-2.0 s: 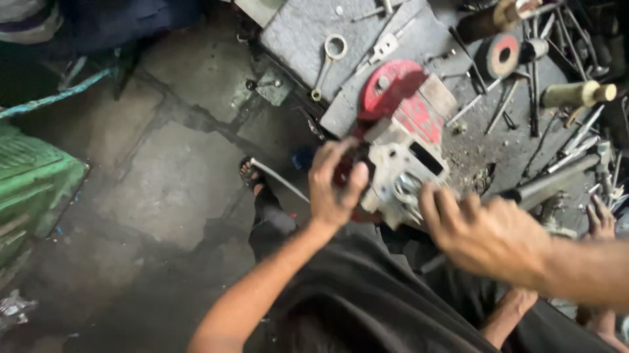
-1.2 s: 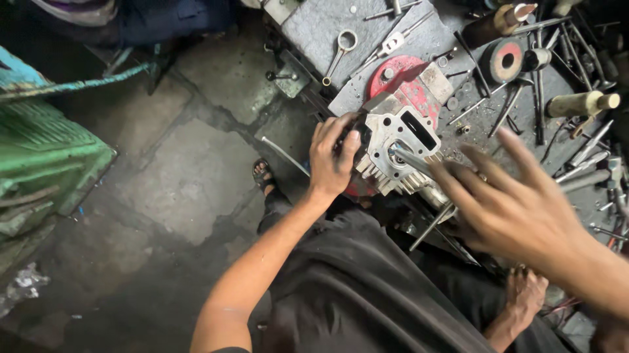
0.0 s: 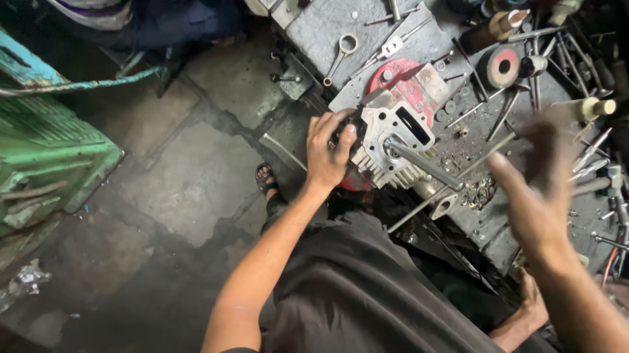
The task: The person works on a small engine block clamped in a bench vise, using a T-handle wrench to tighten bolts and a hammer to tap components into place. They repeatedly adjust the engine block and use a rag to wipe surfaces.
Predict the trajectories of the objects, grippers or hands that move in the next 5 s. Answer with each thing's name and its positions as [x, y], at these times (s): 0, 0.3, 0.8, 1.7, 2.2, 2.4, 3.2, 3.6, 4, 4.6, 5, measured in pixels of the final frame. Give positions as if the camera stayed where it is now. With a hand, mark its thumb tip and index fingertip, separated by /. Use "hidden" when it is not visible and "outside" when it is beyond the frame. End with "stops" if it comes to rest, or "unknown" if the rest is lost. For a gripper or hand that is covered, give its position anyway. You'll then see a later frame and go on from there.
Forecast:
steel T-handle wrench: [432, 170] [419, 162] [435, 161] [422, 162] [424, 179] [412, 181] [424, 163] [410, 169] [430, 175] [406, 176] [425, 179]
left hand: [353, 128]/[351, 113] [351, 119]/[349, 103] [359, 111]/[356, 97] [356, 109]/[353, 94] [347, 130]/[347, 113] [340, 138]/[341, 121] [353, 121]/[351, 106] [346, 123]/[344, 109] [352, 109]/[350, 96] [342, 134]/[341, 117] [350, 106]/[349, 93]
right hand: [475, 169]/[486, 127] [435, 197]/[426, 145] [429, 159]/[416, 161] [430, 180]/[423, 155] [460, 209]/[471, 154] [429, 223]/[419, 169] [453, 153]/[455, 125] [427, 184]/[406, 146] [430, 173]/[433, 150] [423, 212]/[409, 154] [431, 204]/[426, 173]

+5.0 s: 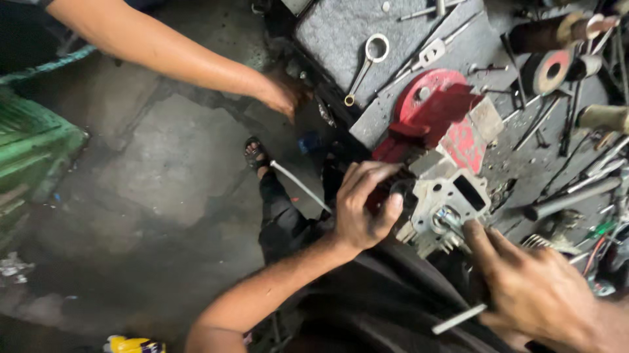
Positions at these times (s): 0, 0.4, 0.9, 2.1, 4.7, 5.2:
steel T-handle wrench: [472, 243] [500, 289] [469, 242] [457, 258] [414, 211] [402, 227]
left hand: [402, 192]/[397, 163] [402, 215]/[397, 186] [398, 205]/[391, 174] [391, 211]/[385, 181] unknown
right hand: [479, 277]/[473, 235] [558, 290]/[556, 235] [485, 266]/[470, 221] [475, 279]/[463, 236] [417, 256]/[456, 224] [475, 248]/[483, 243]

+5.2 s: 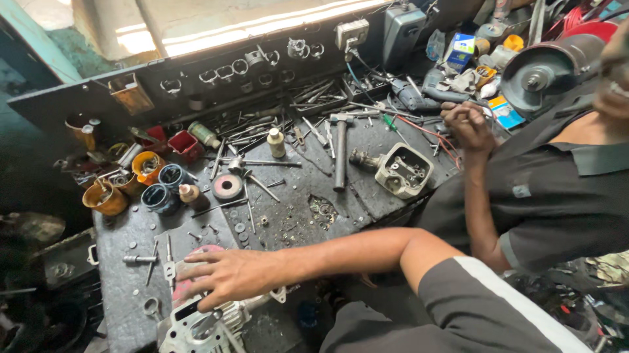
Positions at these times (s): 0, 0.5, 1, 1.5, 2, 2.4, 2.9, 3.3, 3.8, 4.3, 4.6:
steel T-handle wrench: [226, 333] [224, 344] [275, 331] [238, 279] [258, 270] [270, 255] [225, 291] [258, 287] [250, 277] [254, 287] [253, 279]
right hand: [216, 304]/[199, 308] [241, 345]/[219, 331] [253, 325]/[255, 320] [223, 249]/[208, 234] [273, 276]/[239, 272] [271, 268]/[256, 256] [213, 249]/[190, 222] [252, 287]/[234, 284] [220, 280]/[228, 295] [258, 283]/[216, 292] [253, 283]/[229, 281]

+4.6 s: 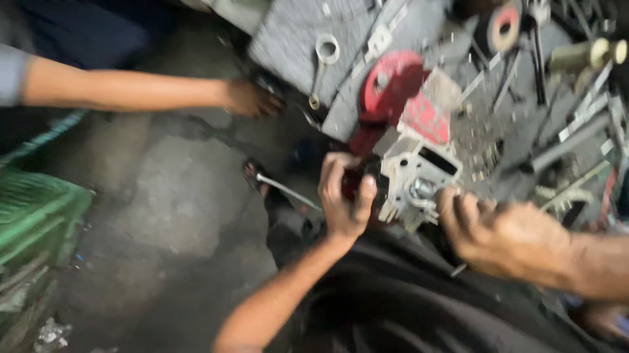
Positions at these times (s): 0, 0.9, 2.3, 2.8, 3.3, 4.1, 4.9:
steel T-handle wrench: [447, 206] [434, 234] [453, 205] [460, 257] [438, 224] [438, 258] [460, 238]
left hand: [373, 181]/[361, 168] [357, 193]/[349, 177] [355, 181]/[343, 165] [359, 204]/[351, 190] [358, 194]/[349, 178] [355, 219]/[346, 204] [361, 208]/[352, 194]
right hand: [461, 228]/[450, 192] [447, 235]/[430, 201] [471, 221]/[445, 182] [520, 276]/[535, 207] [450, 250]/[437, 202] [467, 275]/[449, 235] [520, 250]/[504, 217]

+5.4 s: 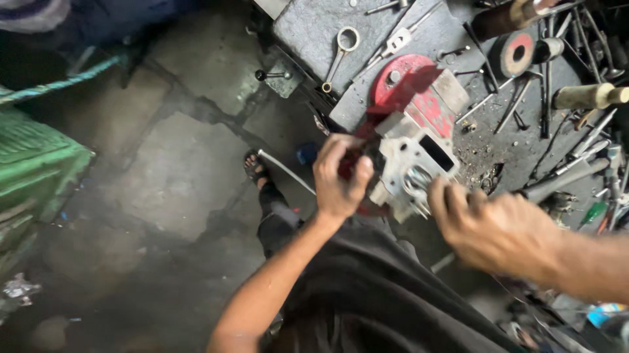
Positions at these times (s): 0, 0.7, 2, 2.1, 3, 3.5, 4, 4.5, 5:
steel T-handle wrench: [444, 199] [484, 243] [465, 250] [454, 239] [465, 249] [446, 230] [461, 221] [531, 229] [481, 204]
left hand: [370, 159]/[361, 146] [380, 180]/[370, 167] [375, 185]/[365, 171] [373, 183]/[364, 169] [374, 189]/[365, 175] [373, 173]/[365, 153] [368, 168]/[359, 155] [357, 187]/[349, 174] [335, 200]/[327, 161]
right hand: [459, 216]/[446, 177] [539, 262]/[559, 210] [556, 277]/[600, 219] [491, 290]/[496, 230] [513, 277]/[511, 231] [460, 236]/[468, 217] [504, 219]/[451, 210] [511, 254]/[513, 255] [477, 229]/[488, 221]

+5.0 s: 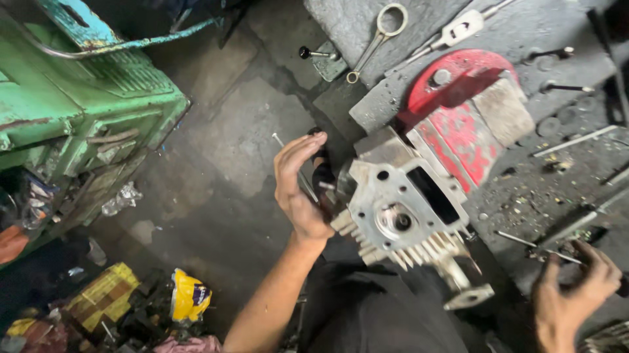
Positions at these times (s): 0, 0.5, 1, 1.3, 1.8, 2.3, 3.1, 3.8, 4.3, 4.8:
steel T-handle wrench: [568, 230] [581, 214] [568, 266] stops
small dark engine valve: [567, 88] [567, 88] [567, 88] [567, 88] [603, 150] outside [427, 259] [392, 252] [381, 241] outside
left hand: [300, 195]/[315, 146] [302, 198]/[319, 148] [394, 315]/[401, 279] outside/[353, 323] [284, 249]/[276, 241] [359, 224]/[347, 138] [337, 165]/[339, 128] [350, 206]/[359, 144] [348, 204]/[363, 149] [350, 238]/[380, 239]
right hand: [553, 262]/[573, 256] [549, 238]/[569, 228] [521, 264]/[533, 253] [535, 231]/[549, 221] [567, 123]/[599, 113] [614, 217]/outside [444, 273]/[457, 293] [385, 252]/[392, 276] [360, 273]/[369, 284] outside

